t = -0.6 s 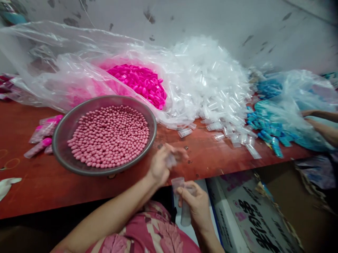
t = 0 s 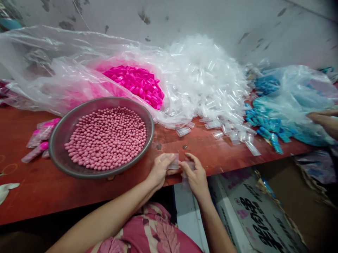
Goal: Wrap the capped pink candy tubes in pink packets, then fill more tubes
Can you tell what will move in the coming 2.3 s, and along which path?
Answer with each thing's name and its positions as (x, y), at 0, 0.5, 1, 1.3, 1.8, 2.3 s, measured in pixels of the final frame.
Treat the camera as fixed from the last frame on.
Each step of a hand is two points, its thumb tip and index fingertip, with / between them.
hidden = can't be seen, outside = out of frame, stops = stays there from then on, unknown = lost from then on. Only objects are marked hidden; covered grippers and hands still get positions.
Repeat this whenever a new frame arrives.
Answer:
clear plastic tube: (172, 162) (171, 170) (170, 168) (169, 163) (169, 166) (167, 158)
clear plastic tube: (186, 176) (184, 160) (179, 159) (190, 153) (180, 154) (175, 157)
left hand: (175, 155)/(176, 158) (178, 168)/(174, 164) (183, 171)/(183, 170) (179, 167)/(176, 159) (178, 166)/(177, 155) (179, 163)/(171, 148)
right hand: (181, 162)/(185, 155) (187, 143)/(188, 143) (183, 141)/(182, 142) (197, 137)/(195, 137) (184, 140)/(183, 139) (178, 135)/(178, 132)

